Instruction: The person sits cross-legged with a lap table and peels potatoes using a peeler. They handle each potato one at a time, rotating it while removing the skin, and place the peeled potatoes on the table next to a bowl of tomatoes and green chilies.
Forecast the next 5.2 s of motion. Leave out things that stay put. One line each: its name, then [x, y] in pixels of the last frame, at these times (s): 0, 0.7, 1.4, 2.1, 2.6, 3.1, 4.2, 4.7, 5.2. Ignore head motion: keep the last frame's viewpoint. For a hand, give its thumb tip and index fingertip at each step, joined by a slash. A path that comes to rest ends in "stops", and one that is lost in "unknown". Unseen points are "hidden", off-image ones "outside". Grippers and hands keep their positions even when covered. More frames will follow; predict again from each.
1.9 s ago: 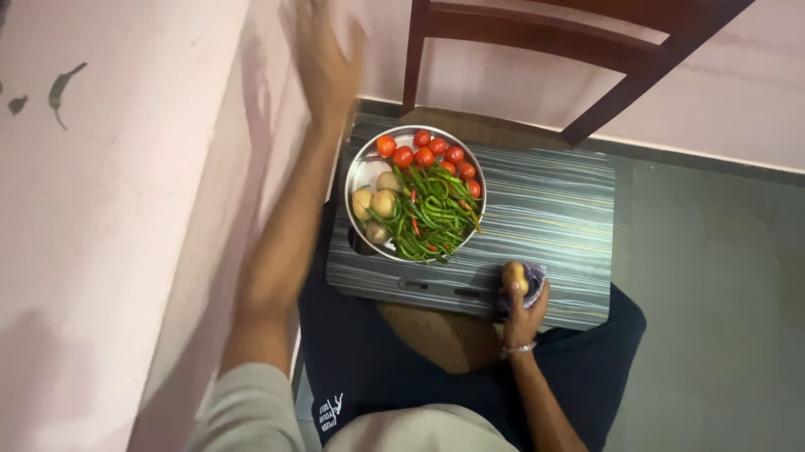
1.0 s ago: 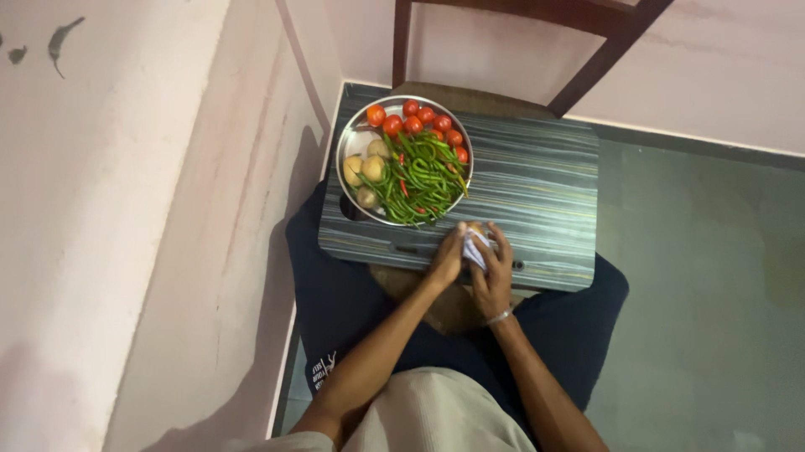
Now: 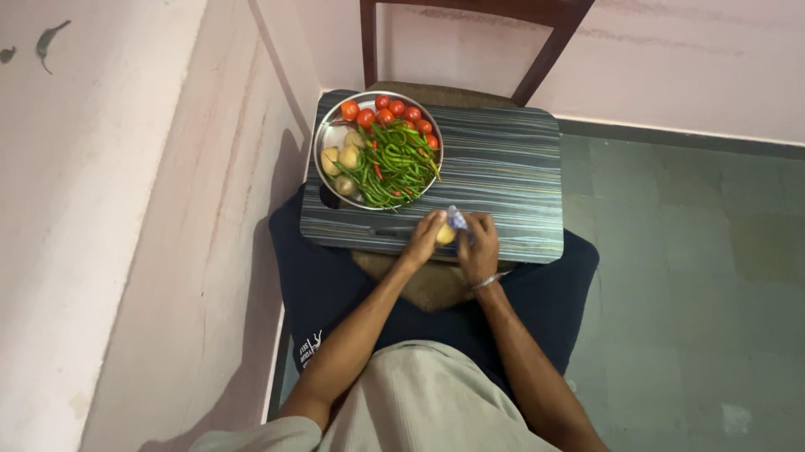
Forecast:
yellow potato: [444, 234] [442, 213] [445, 218] [447, 220] [440, 237] [441, 241] [439, 242] [438, 226] [443, 236]
blue and white checked cloth: [457, 221] [446, 234] [446, 243] [450, 244] [457, 236] [456, 242] [452, 236] [442, 250] [461, 237]
left hand: [441, 214]/[450, 217] [433, 208]/[441, 212] [435, 212]/[443, 217] [438, 218]/[439, 218] [435, 219]/[442, 222] [446, 223]/[449, 228] [439, 216]/[451, 229] [422, 209]/[441, 219] [443, 221]/[448, 224]
right hand: [462, 230]/[459, 213] [445, 241]/[447, 223] [446, 247]/[447, 230] [452, 249]/[453, 232] [459, 243]/[459, 228] [459, 248]/[458, 233] [458, 245]/[454, 228] [445, 255]/[442, 237] [460, 242]/[462, 224]

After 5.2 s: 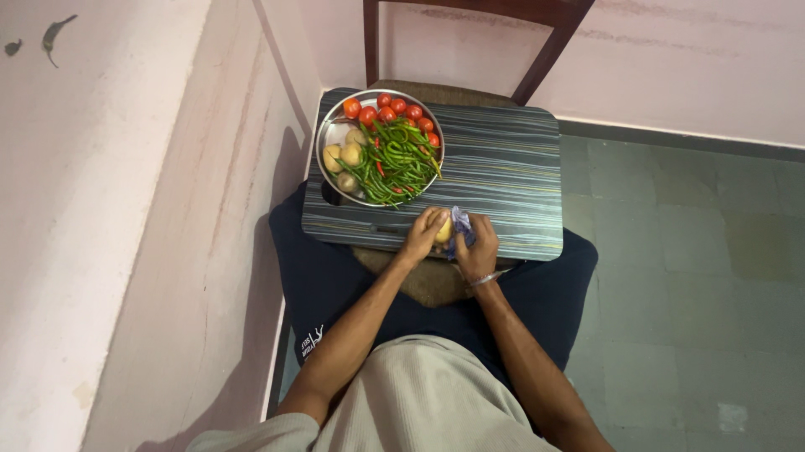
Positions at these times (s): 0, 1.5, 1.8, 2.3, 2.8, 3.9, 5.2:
blue and white checked cloth: [460, 227] [447, 238] [467, 221] [447, 238] [459, 235] [442, 243] [451, 236]
right hand: [460, 232]/[462, 214] [445, 240]/[445, 223] [464, 228]/[467, 210] [449, 240]/[450, 227] [458, 235]/[464, 224] [439, 246]/[442, 231] [447, 240]/[450, 225]

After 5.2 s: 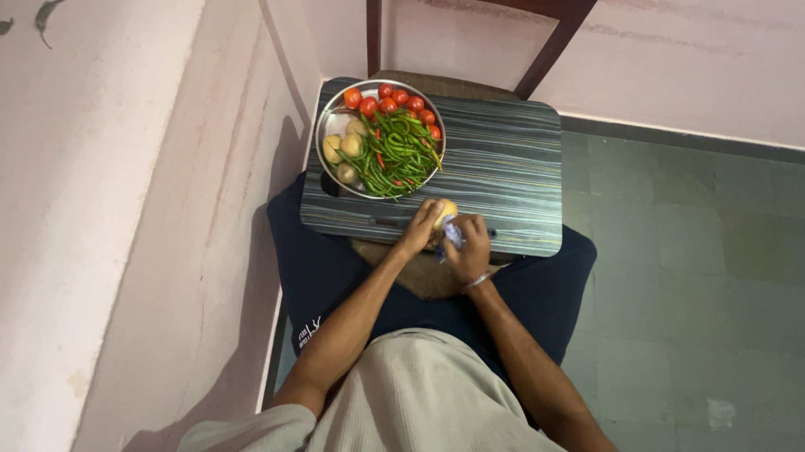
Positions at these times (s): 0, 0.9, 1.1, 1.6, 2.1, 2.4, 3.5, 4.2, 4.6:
right hand: [448, 238]/[451, 222] [461, 230]/[467, 217] [457, 237]/[461, 225] [434, 240]/[436, 226] [455, 227]/[459, 210] [435, 243]/[437, 224] [460, 224]/[464, 208] [442, 245]/[444, 230] [445, 236]/[447, 223]

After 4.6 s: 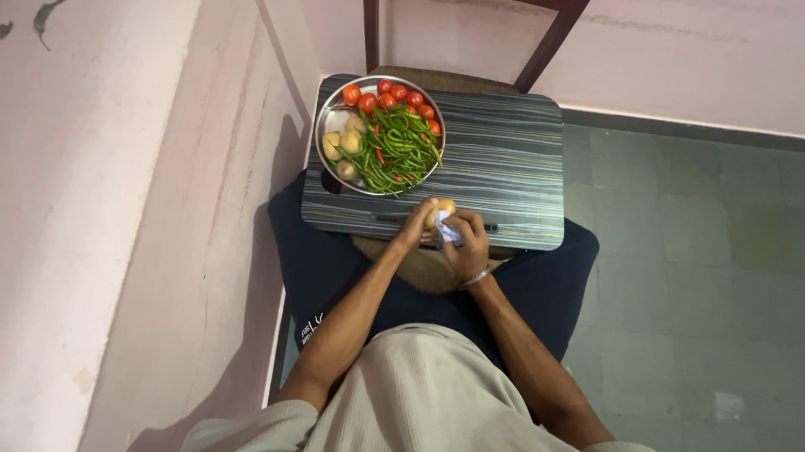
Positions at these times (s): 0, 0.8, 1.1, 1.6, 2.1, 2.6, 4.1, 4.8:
blue and white checked cloth: [448, 229] [437, 231] [448, 226] [462, 219] [444, 229] [454, 222] [463, 216] [470, 217]
left hand: [432, 198]/[445, 207] [429, 195]/[442, 205] [438, 199]/[450, 209] [438, 200]/[448, 207] [430, 196]/[445, 201] [434, 198]/[447, 201] [442, 200]/[452, 205] [452, 207]/[456, 208]
right hand: [445, 231]/[447, 219] [436, 238]/[436, 219] [446, 232]/[448, 213] [459, 224]/[462, 203] [442, 234]/[443, 214] [451, 228]/[453, 207] [460, 222]/[463, 202] [465, 219]/[468, 200]

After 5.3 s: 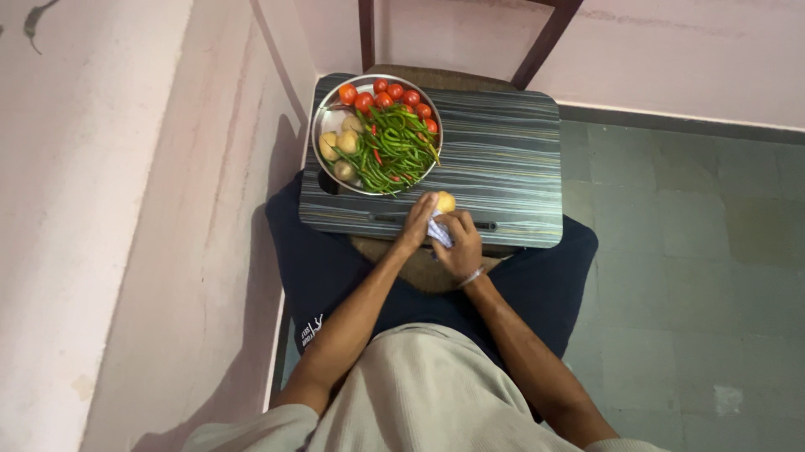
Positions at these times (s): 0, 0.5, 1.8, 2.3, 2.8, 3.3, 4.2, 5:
yellow potato: [444, 202] [440, 218] [439, 219] [440, 204] [437, 210] [435, 209] [446, 209] [434, 206]
blue and white checked cloth: [439, 231] [460, 219] [456, 218] [442, 228] [453, 220] [450, 223] [440, 229] [448, 219]
left hand: [432, 197]/[443, 199] [432, 198]/[447, 207] [433, 198]/[444, 208] [429, 196]/[439, 204] [427, 197]/[440, 204] [431, 198]/[442, 205] [434, 200]/[448, 215] [422, 193]/[441, 211]
right hand: [435, 237]/[438, 218] [460, 223]/[463, 208] [454, 223]/[456, 204] [441, 232]/[442, 214] [454, 225]/[456, 208] [450, 227]/[452, 209] [440, 236]/[441, 218] [447, 228]/[448, 207]

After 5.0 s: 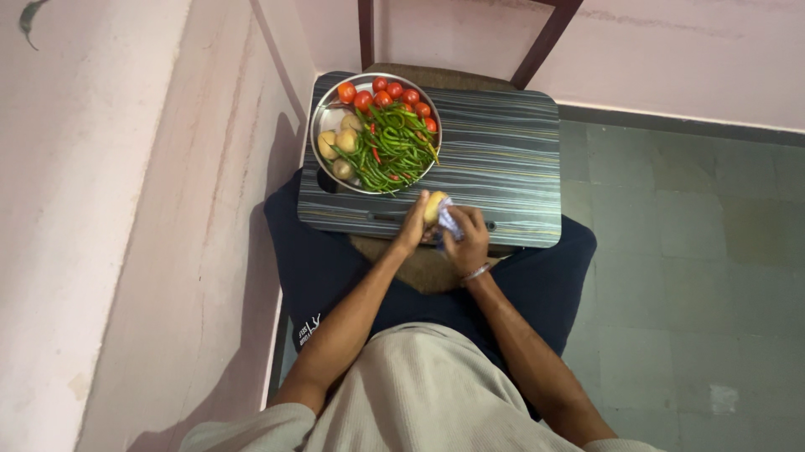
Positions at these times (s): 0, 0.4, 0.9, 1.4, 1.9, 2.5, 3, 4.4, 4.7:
yellow potato: [434, 206] [433, 199] [434, 201] [437, 207] [437, 201] [442, 212] [441, 202] [448, 212] [451, 202]
blue and white checked cloth: [448, 220] [440, 218] [444, 221] [454, 214] [442, 226] [462, 217] [440, 229] [466, 216] [456, 222]
left hand: [422, 193]/[441, 211] [420, 190]/[437, 209] [422, 192]/[439, 205] [430, 194]/[443, 207] [425, 194]/[438, 199] [430, 194]/[445, 213] [427, 194]/[442, 204] [444, 205]/[453, 202] [444, 205]/[450, 194]
right hand: [447, 228]/[449, 208] [442, 225]/[441, 207] [444, 228]/[445, 207] [455, 220]/[459, 201] [440, 230]/[443, 215] [462, 216]/[467, 205] [437, 233]/[441, 216] [467, 217]/[468, 198] [456, 222]/[457, 201]

